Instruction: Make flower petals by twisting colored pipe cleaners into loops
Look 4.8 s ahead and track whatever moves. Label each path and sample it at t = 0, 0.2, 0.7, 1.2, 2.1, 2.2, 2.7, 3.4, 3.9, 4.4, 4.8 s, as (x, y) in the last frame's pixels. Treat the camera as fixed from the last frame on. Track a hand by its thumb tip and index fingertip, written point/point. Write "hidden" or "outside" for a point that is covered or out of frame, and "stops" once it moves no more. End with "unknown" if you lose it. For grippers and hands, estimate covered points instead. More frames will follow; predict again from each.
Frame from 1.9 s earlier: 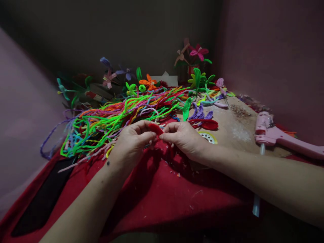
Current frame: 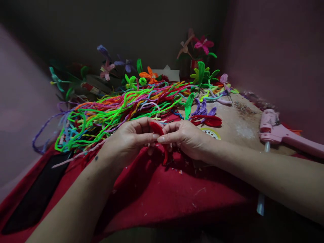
red pipe cleaner petal: (160, 134) (161, 136) (162, 138) (164, 138) (163, 131) (163, 131) (164, 124) (168, 124) (165, 128) (169, 120) (162, 128)
left hand: (161, 139)/(163, 132) (161, 140)/(162, 132) (161, 129)/(162, 128) (159, 128)/(160, 128) (161, 134)/(157, 140) (161, 134)/(157, 140) (165, 134)/(161, 131) (163, 140)/(167, 138) (162, 137)/(159, 143) (158, 134)/(159, 133) (154, 126)/(161, 140)
right hand: (158, 142)/(164, 139) (158, 145)/(166, 141) (158, 145)/(163, 141) (157, 142)/(168, 146) (159, 134)/(163, 134) (160, 133)/(163, 135) (161, 129)/(168, 132) (163, 133)/(171, 136) (159, 129)/(162, 137) (163, 127)/(174, 131) (160, 130)/(164, 135)

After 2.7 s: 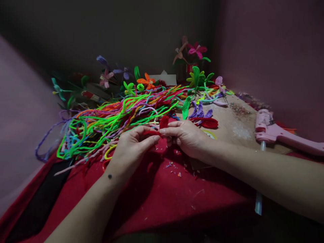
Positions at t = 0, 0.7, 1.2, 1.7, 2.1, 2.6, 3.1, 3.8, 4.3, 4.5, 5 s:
red pipe cleaner petal: (161, 129) (165, 128) (161, 132) (165, 125) (158, 133) (164, 124) (167, 124) (166, 125) (180, 108) (204, 108) (207, 121)
left hand: (162, 138)/(159, 135) (160, 144)/(165, 142) (160, 141)/(157, 147) (156, 138)/(157, 137) (152, 131)/(159, 144) (156, 138)/(153, 142) (163, 139)/(161, 151) (159, 136)/(160, 146) (169, 117)/(164, 128) (195, 113)/(186, 125) (152, 109)/(150, 115)
right hand: (159, 133)/(166, 136) (161, 137)/(168, 140) (156, 134)/(159, 141) (161, 132)/(171, 135) (157, 134)/(161, 139) (159, 130)/(166, 133) (161, 125)/(170, 129) (169, 114)/(167, 124) (150, 163)/(161, 165) (151, 179)/(162, 174) (152, 179)/(168, 175)

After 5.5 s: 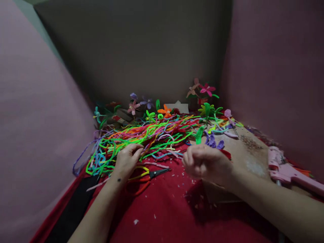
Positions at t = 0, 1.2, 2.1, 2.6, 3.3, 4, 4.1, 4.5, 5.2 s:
scissors with yellow and red handles: (147, 178) (147, 178) (147, 178) (147, 178) (149, 175) (151, 168) (161, 174) (167, 176) (171, 177)
long red pipe cleaner: hidden (177, 125) (161, 121) (151, 138) (218, 136) (227, 136) (228, 135) (229, 137) (223, 136)
left hand: (143, 148)/(144, 149) (170, 136)/(172, 132) (178, 131)/(175, 122) (160, 137)/(159, 138) (144, 179)/(147, 181) (154, 182)/(154, 167) (158, 182)/(163, 167) (154, 182)/(160, 168) (160, 183)/(165, 168)
right hand: (192, 155)/(195, 165) (187, 124)/(186, 126) (188, 133)/(187, 137) (179, 163)/(181, 166) (187, 150)/(186, 151) (188, 149)/(189, 150) (188, 148)/(189, 151) (187, 148)/(188, 153) (188, 152)/(187, 158)

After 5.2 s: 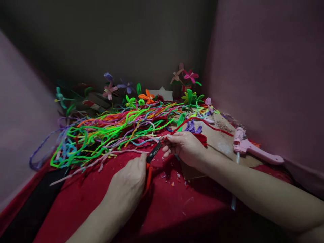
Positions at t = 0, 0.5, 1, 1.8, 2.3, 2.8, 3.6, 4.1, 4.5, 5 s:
scissors with yellow and red handles: (149, 163) (147, 163) (117, 165) (112, 175) stops
long red pipe cleaner: (198, 120) (196, 118) (181, 125) (175, 125) (159, 137) (149, 137) (147, 148) (148, 150) (165, 162) (148, 133)
left hand: (138, 169)/(144, 155) (139, 168)/(144, 157) (116, 162)/(121, 158) (156, 159)/(153, 164) (131, 152)/(128, 154) (122, 143)/(118, 146) (109, 129)/(108, 133) (112, 129)/(113, 132) (165, 135)/(167, 134) (131, 121)/(136, 126)
right hand: (165, 137)/(165, 142) (167, 136)/(165, 139) (163, 140)/(164, 142) (168, 128)/(169, 134) (183, 116)/(177, 117) (184, 113)/(177, 112) (173, 124)/(166, 124) (171, 127)/(165, 127) (164, 139)/(165, 147) (163, 140)/(165, 144)

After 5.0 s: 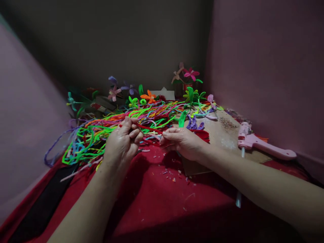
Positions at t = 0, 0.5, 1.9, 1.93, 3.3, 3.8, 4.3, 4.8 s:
long red pipe cleaner: (147, 129) (147, 131) (145, 127) (145, 127) (155, 134) stops
left hand: (131, 118)/(136, 122) (125, 117)/(129, 121) (157, 134)/(158, 133) (157, 134)/(158, 132) (159, 136)/(156, 131) (163, 137)/(158, 132) (162, 137)/(155, 131) (160, 136)/(157, 143)
right hand: (162, 135)/(164, 140) (161, 136)/(161, 141) (159, 143)/(159, 150) (159, 142)/(160, 150) (160, 144)/(161, 142) (161, 145)/(162, 144) (161, 146)/(160, 147) (163, 143)/(164, 144)

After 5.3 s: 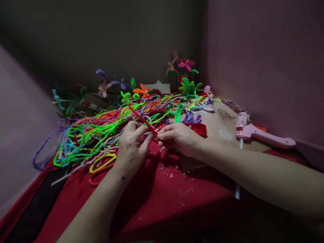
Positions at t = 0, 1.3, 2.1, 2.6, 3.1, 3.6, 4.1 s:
long red pipe cleaner: (151, 129) (141, 137) (140, 134) (146, 131) (146, 132) (152, 139) (153, 140)
left hand: (153, 134)/(155, 133) (151, 148)/(152, 151) (152, 138)/(153, 140) (157, 138)/(154, 141) (151, 135)/(145, 144) (154, 142)/(149, 150) (152, 138)/(150, 144)
right hand: (157, 138)/(160, 138) (158, 145)/(157, 150) (155, 139)/(158, 143) (158, 139)/(156, 143) (155, 138)/(158, 145) (155, 138)/(156, 142) (154, 146)/(157, 151)

